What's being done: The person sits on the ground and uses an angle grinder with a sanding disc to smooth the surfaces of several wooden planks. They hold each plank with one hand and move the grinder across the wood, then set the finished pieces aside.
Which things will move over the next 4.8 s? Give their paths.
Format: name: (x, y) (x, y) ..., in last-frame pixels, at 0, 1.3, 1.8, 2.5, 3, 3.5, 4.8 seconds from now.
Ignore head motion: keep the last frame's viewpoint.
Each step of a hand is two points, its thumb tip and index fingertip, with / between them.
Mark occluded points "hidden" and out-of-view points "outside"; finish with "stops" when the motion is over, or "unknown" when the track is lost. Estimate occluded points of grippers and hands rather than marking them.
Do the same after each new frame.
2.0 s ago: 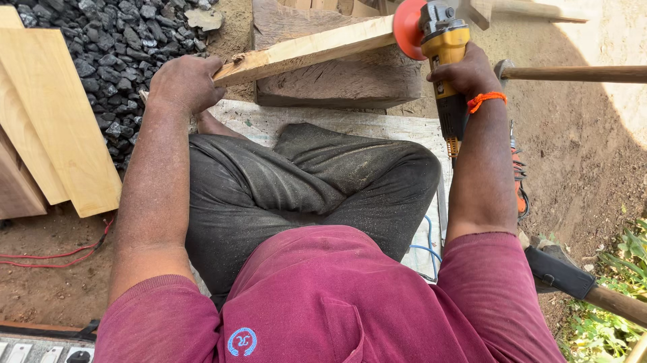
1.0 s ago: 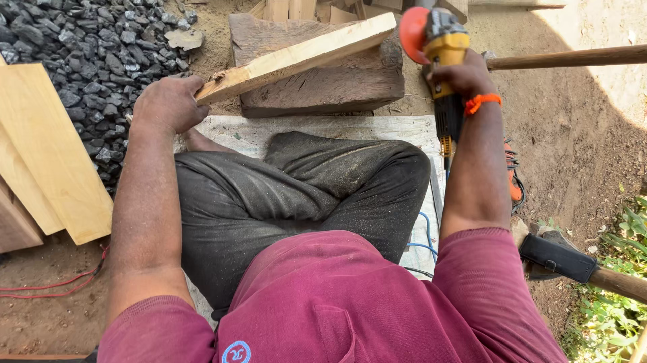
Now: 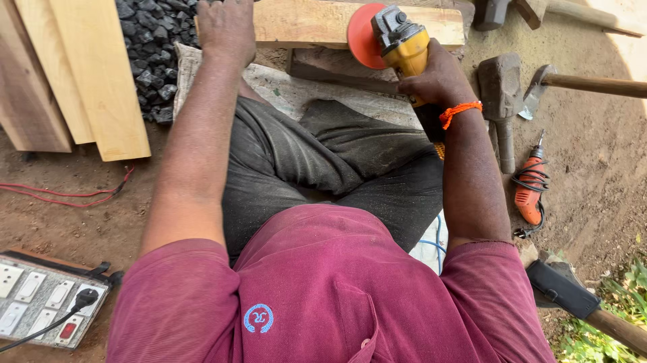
yellow angle grinder with red sanding disc: (409, 57) (408, 36) (377, 42) (431, 36) (458, 39) (475, 41) (470, 60)
pale tapered wooden plank with knot: (334, 23) (328, 25) (308, 23) (335, 23) (338, 27) (344, 26) (336, 24)
left hand: (237, 35)/(237, 1) (249, 39)/(244, 7) (248, 35)/(245, 5) (250, 36)/(246, 9) (246, 41)/(243, 12) (244, 44)/(241, 17) (239, 51)/(235, 18)
right hand: (405, 86)/(421, 52) (397, 71)/(412, 37) (378, 79)/(386, 41) (420, 66)/(433, 36) (440, 69)/(453, 49) (460, 69)/(475, 55) (453, 84)/(474, 57)

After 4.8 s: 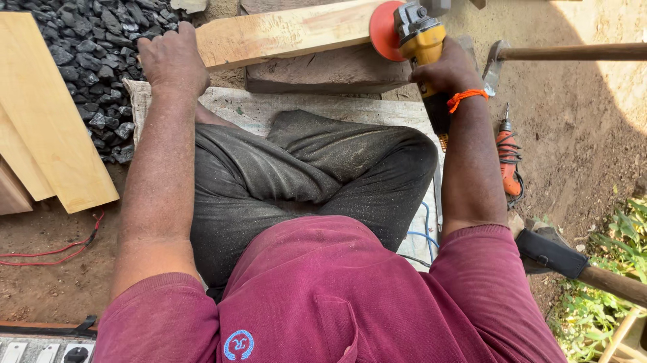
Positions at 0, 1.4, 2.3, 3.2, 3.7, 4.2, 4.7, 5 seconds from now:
yellow angle grinder with red sanding disc: (426, 48) (325, 33) (359, 28) (420, 53) (375, 44) (469, 63) (439, 29) (443, 51)
pale tapered wooden plank with knot: (288, 31) (257, 36) (286, 33) (294, 26) (297, 25) stops
left hand: (195, 73)/(184, 41) (204, 62)/(192, 31) (198, 60)/(192, 37) (195, 53)/(190, 27) (197, 66)/(189, 34) (200, 67)/(186, 34) (197, 68)/(187, 33) (195, 65)/(185, 33)
right hand: (412, 75)/(430, 44) (331, 69)/(337, 27) (359, 65)/(369, 27) (409, 79)/(426, 48) (373, 76)/(385, 39) (448, 84)/(456, 62) (429, 60)/(436, 39) (432, 76)/(446, 51)

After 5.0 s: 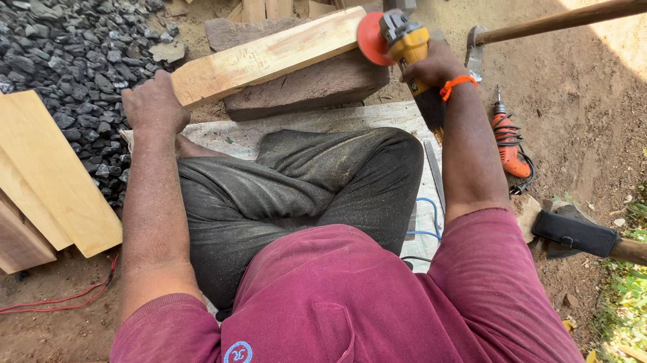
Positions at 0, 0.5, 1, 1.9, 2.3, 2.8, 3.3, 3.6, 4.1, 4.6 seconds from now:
yellow angle grinder with red sanding disc: (410, 50) (442, 89) (426, 98) (433, 94) (434, 96) (387, 47) (348, 55) (344, 52) (382, 37) (355, 44)
pale tapered wooden plank with knot: (258, 61) (255, 84) (261, 94) (269, 59) (279, 59) (268, 67) (270, 64) stops
left hand: (179, 118)/(165, 92) (187, 136)/(141, 104) (322, 227)/(314, 198) (188, 104)/(176, 66) (208, 112)/(183, 91) (198, 106)/(190, 88) (204, 99)/(192, 85) (200, 96)/(193, 86) (203, 97)/(197, 83) (197, 102)/(196, 86)
right hand: (405, 77)/(414, 50) (434, 104)/(423, 94) (422, 113)/(409, 100) (429, 108)/(415, 96) (424, 111)/(419, 95) (378, 78)/(384, 48) (344, 91)/(352, 55) (341, 88)/(350, 50) (375, 70)/(382, 42) (355, 81)/(366, 47)

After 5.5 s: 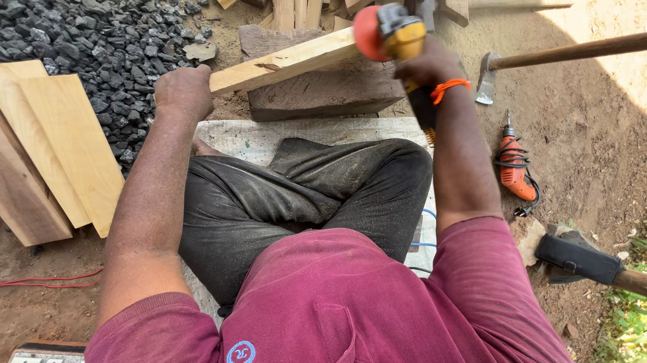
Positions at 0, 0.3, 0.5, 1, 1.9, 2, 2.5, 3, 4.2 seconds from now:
yellow angle grinder with red sanding disc: (406, 44) (363, 48) (413, 40) (359, 53) (427, 34) (434, 32) (449, 93) (425, 88) (435, 90)
pale tapered wooden plank with knot: (283, 64) (281, 61) (282, 62) (287, 60) (294, 58) (295, 60) (208, 53) outside hidden
left hand: (202, 96)/(204, 83) (199, 95)/(202, 82) (199, 96)/(202, 84) (207, 93)/(207, 76) (214, 99)/(213, 81) (214, 100)/(213, 82) (152, 121)/(144, 101) (35, 236)/(2, 233) outside
right hand: (397, 74)/(407, 55) (364, 81)/(376, 48) (402, 70)/(413, 48) (358, 87)/(367, 53) (416, 63)/(422, 41) (422, 61)/(428, 42) (449, 96)/(440, 82) (427, 94)/(415, 82) (439, 94)/(424, 81)

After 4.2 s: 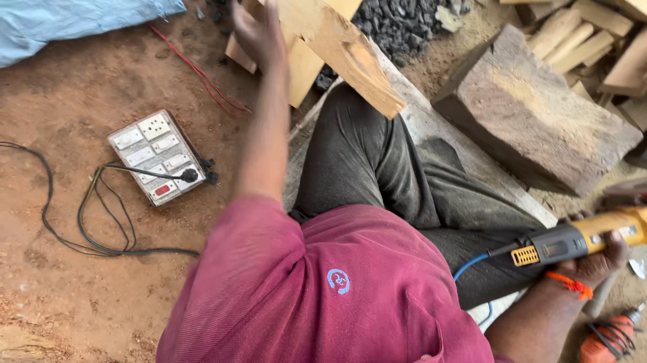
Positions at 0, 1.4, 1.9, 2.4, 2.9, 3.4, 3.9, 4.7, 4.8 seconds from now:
yellow angle grinder with red sanding disc: (610, 230) (634, 250) (629, 249) (605, 195) (555, 135) (549, 124) (541, 109) (569, 131) (571, 132)
pale tapered wooden plank with rough bark edge: (323, 35) hidden hidden (500, 98) (485, 96) (481, 91) (479, 89) (488, 93) (489, 94)
right hand: (613, 235)/(605, 214) (626, 254)/(621, 229) (627, 250)/(617, 229) (579, 201)/(591, 184) (531, 156)/(565, 138) (523, 146)/(559, 124) (522, 136)/(555, 112) (539, 152)/(577, 135) (537, 154)/(577, 137)

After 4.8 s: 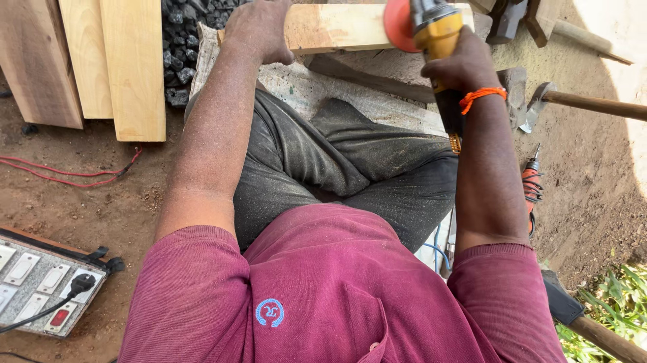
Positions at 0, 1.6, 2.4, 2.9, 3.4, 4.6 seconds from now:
yellow angle grinder with red sanding disc: (440, 37) (444, 66) (422, 48) (450, 49) (511, 128) (506, 139)
pale tapered wooden plank with rough bark edge: (350, 26) (365, 34) (366, 35) (367, 35) (381, 37) (367, 20)
left hand: (286, 62)/(283, 9) (276, 23)/outside unknown
right hand: (419, 73)/(446, 38) (427, 95)/(454, 65) (410, 79)/(434, 44) (437, 81)/(459, 52) (483, 139)/(505, 112) (504, 149)/(497, 126)

